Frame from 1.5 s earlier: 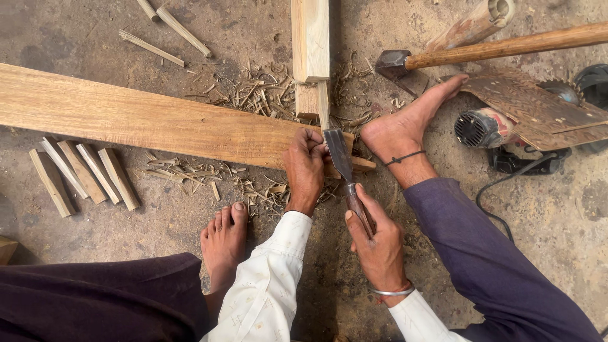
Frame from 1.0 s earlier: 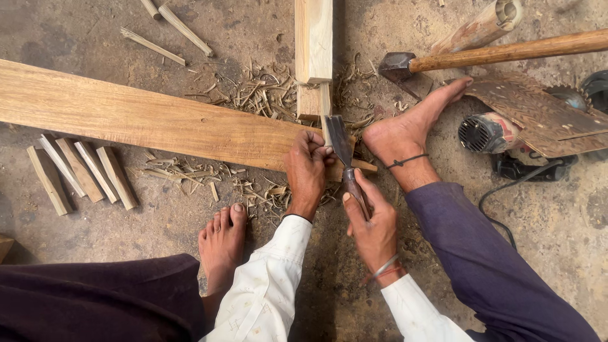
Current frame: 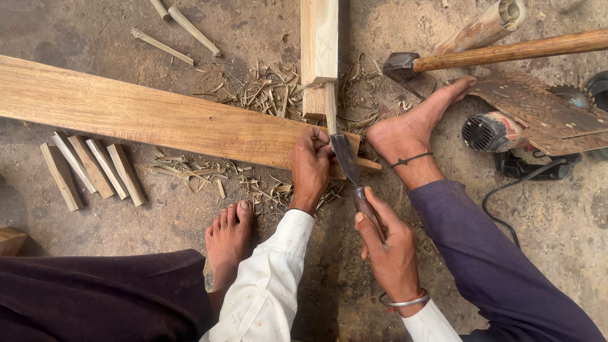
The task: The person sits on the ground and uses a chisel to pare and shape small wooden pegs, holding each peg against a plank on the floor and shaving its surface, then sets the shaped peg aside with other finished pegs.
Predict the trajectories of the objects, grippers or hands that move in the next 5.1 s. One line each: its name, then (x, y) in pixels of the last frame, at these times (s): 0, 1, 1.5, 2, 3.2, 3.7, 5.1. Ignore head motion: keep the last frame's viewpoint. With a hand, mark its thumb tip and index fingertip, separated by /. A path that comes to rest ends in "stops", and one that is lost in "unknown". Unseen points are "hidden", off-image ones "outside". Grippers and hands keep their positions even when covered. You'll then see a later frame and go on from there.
wide chisel with dark wooden handle: (357, 185) (356, 184) (357, 177) (352, 175) (346, 162) (351, 153) (345, 127)
right hand: (357, 217)/(366, 189) (355, 216)/(363, 189) (358, 205)/(365, 178) (356, 206)/(362, 182) (348, 198)/(356, 173) (351, 181)/(357, 157) (348, 146)/(351, 126)

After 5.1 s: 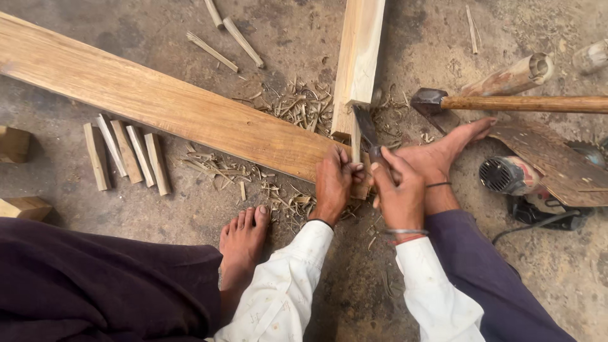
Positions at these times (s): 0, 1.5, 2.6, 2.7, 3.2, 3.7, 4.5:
wide chisel with dark wooden handle: (373, 148) (373, 180) (369, 163) (370, 167) (370, 157) (370, 183) (369, 151)
right hand: (374, 166)/(378, 148) (372, 207)/(380, 188) (368, 183)/(375, 165) (370, 188)/(376, 170) (367, 175)/(374, 159) (367, 201)/(373, 181) (374, 162)/(381, 147)

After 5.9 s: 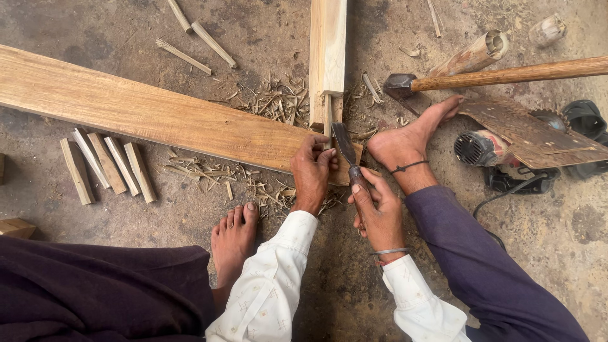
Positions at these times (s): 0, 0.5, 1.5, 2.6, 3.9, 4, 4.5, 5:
wide chisel with dark wooden handle: (353, 168) (352, 170) (353, 184) (351, 174) (348, 154) (348, 152) (347, 141) (348, 140)
left hand: (331, 149)/(331, 139) (329, 148)/(324, 138) (326, 150)/(320, 149) stops
right hand: (355, 189)/(360, 169) (351, 193)/(358, 172) (353, 208)/(357, 185) (353, 198)/(357, 176) (350, 176)/(355, 159) (347, 171)/(350, 155) (346, 155)/(352, 138) (350, 153)/(351, 134)

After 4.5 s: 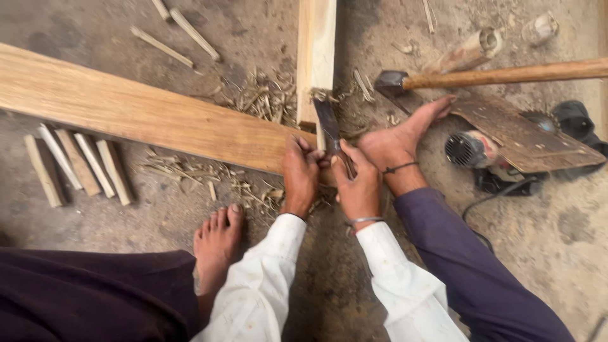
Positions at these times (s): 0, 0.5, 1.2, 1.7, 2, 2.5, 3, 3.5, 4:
wide chisel with dark wooden handle: (335, 143) (337, 141) (337, 149) (341, 178) (337, 146) (341, 173) (337, 160) (334, 139) (339, 168)
right hand: (335, 157)/(341, 139) (338, 154)/(340, 134) (334, 167)/(337, 148) (339, 191)/(344, 170) (334, 165)/(339, 145) (339, 183)/(344, 163) (339, 177)/(345, 157) (335, 157)/(340, 141) (335, 172)/(341, 155)

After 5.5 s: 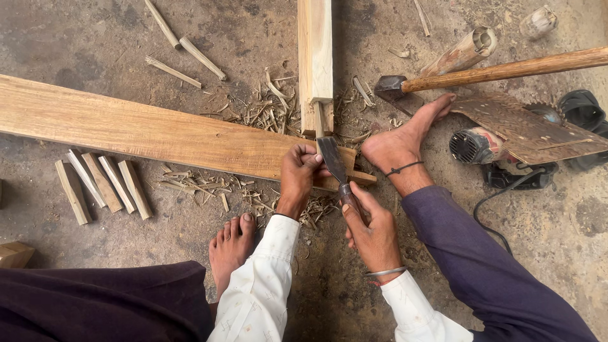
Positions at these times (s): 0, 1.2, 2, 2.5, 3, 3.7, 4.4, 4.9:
wide chisel with dark wooden handle: (343, 184) (346, 181) (348, 184) (337, 152) (343, 178) (339, 171) (341, 181) (335, 153)
left hand: (319, 150)/(317, 148) (323, 157)/(319, 158) (321, 158)/(316, 161) (322, 157)/(315, 157) stops
right hand: (345, 209)/(350, 183) (345, 199)/(351, 176) (352, 208)/(357, 187) (340, 169)/(346, 151) (349, 196)/(353, 177) (344, 189)/(348, 170) (339, 186)/(342, 171) (337, 171)/(339, 158)

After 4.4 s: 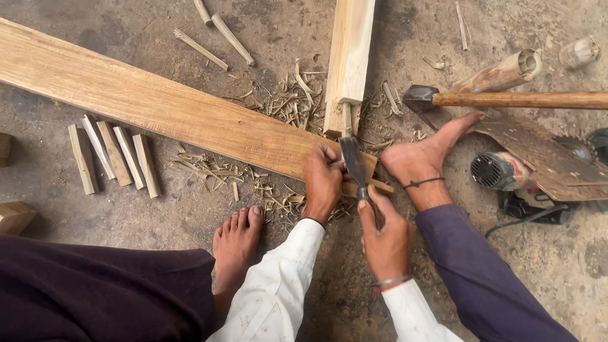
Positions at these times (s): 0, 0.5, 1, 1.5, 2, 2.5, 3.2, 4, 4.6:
wide chisel with dark wooden handle: (362, 186) (360, 157) (364, 172) (360, 160) (362, 154) (360, 151) (374, 174) (359, 184) (368, 185)
left hand: (341, 160)/(333, 158) (342, 159)/(334, 156) (342, 159)/(333, 155) (341, 161)/(335, 158) (342, 161)/(333, 159) (344, 162)/(336, 160) (341, 155)/(336, 152) (341, 151)/(341, 139) (342, 153)/(340, 146)
right hand: (360, 191)/(364, 176) (360, 176)/(363, 162) (365, 184)/(368, 171) (362, 174)/(369, 161) (358, 160)/(364, 149) (355, 166)/(359, 154) (388, 160)/(387, 151) (361, 201)/(365, 184) (368, 203)/(375, 184)

